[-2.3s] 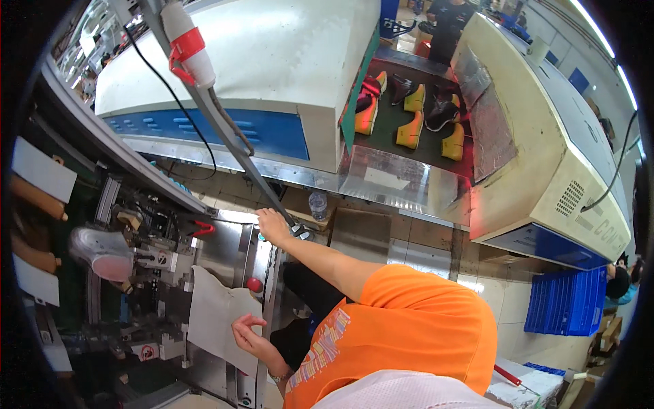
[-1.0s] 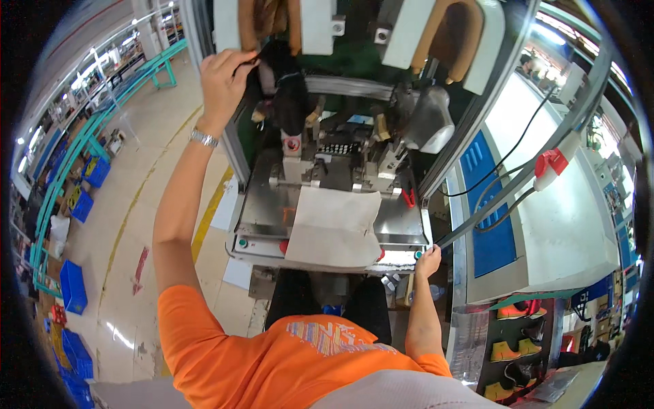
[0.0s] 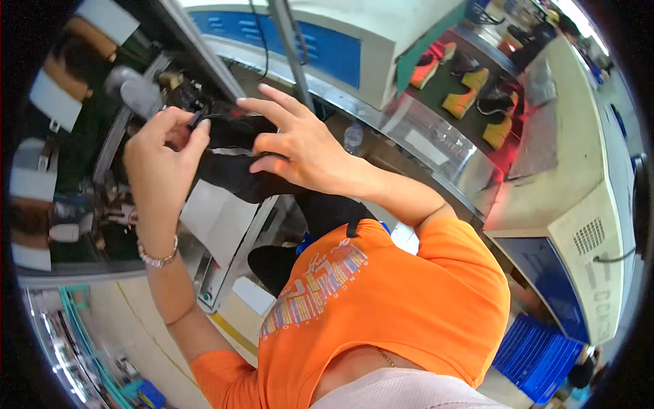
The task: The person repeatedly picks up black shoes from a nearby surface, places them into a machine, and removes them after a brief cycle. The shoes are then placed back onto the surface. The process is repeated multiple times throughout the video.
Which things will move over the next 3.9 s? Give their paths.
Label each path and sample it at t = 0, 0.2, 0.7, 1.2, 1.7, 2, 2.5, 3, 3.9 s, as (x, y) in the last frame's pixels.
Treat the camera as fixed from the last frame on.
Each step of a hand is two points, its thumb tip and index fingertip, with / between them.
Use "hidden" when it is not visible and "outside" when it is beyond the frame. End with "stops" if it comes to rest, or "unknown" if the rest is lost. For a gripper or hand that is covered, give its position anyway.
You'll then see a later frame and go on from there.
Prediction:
black boot upper: (240, 158) (333, 134) (461, 79) (447, 75) stops
left hand: (206, 126)/(194, 118) (252, 125)/(245, 98) (263, 141)/(260, 127) (272, 162)/(270, 151) (297, 158)/(280, 134) (300, 161)/(285, 137) stops
right hand: (264, 165)/(265, 148) (359, 123)/(362, 115) (460, 96)/(474, 104) (423, 180)/(440, 166) (420, 186)/(439, 163) (422, 189)/(439, 163) (422, 189)/(441, 164) (422, 189)/(442, 165) (426, 179)/(437, 169)

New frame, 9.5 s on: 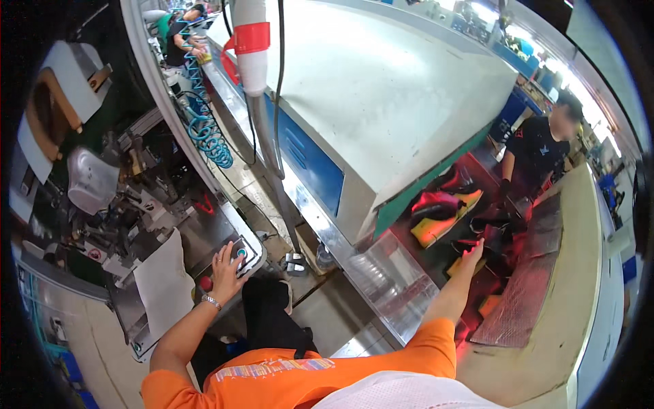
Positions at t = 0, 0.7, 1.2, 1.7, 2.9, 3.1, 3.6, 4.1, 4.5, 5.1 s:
black boot upper: (472, 247) (298, 307) (145, 286) (153, 294) (233, 233) (242, 276) (211, 265) (184, 253) stops
black lasted boot with white insole: hidden hidden hidden (94, 384) (128, 311) (106, 319) (149, 313) (398, 294) (457, 243) (456, 220)
left hand: (245, 279)/(243, 256) (304, 305)/(317, 273) (175, 296)/(158, 260) (132, 272)/(141, 255) (152, 316)/(127, 288) (142, 327)/(105, 290) (173, 320)/(175, 292) (378, 282)/(371, 241) (371, 202)/(386, 164) (366, 204)/(382, 165)
right hand: (484, 237)/(478, 236) (369, 330)/(361, 287) (197, 241)/(186, 228) (164, 230)/(159, 217) (237, 186)/(228, 188) (214, 199)/(210, 202) (225, 241)/(222, 231) (398, 310)/(405, 295) (457, 254)/(457, 251) (460, 228)/(459, 230)

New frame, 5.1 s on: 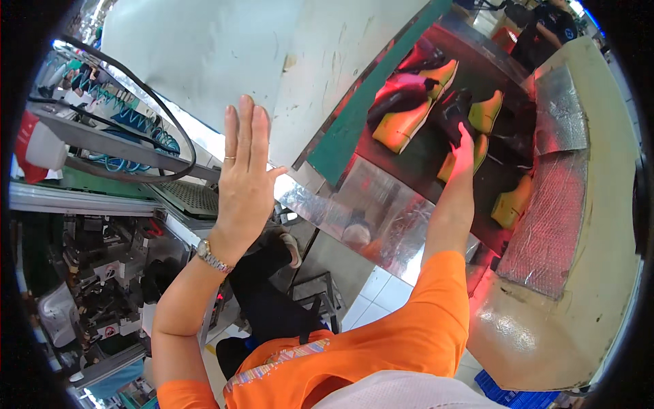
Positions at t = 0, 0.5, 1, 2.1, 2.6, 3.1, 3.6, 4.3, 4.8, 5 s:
black boot upper: (159, 280) (159, 280) (159, 280) (87, 310) (71, 270) (72, 264) (60, 306) (60, 298) (57, 301) (58, 312)
black lasted boot with white insole: (455, 115) (441, 135) stops
left hand: (281, 166)/(261, 105) (283, 163)/(271, 106) (272, 340)/(274, 331) (73, 334)/(68, 323) (55, 290)/(54, 284) (65, 320)/(58, 320) (102, 325)/(79, 320) (99, 325)/(86, 323) (96, 327)/(89, 328) (95, 330)/(86, 330)
right hand: (463, 124)/(463, 126) (453, 147)/(468, 144) (232, 266)/(231, 254) (63, 296)/(61, 291) (56, 247)/(54, 247) (67, 246)/(69, 249) (104, 276)/(101, 277) (115, 260)/(110, 257) (124, 259)/(117, 256) (119, 251)/(118, 254)

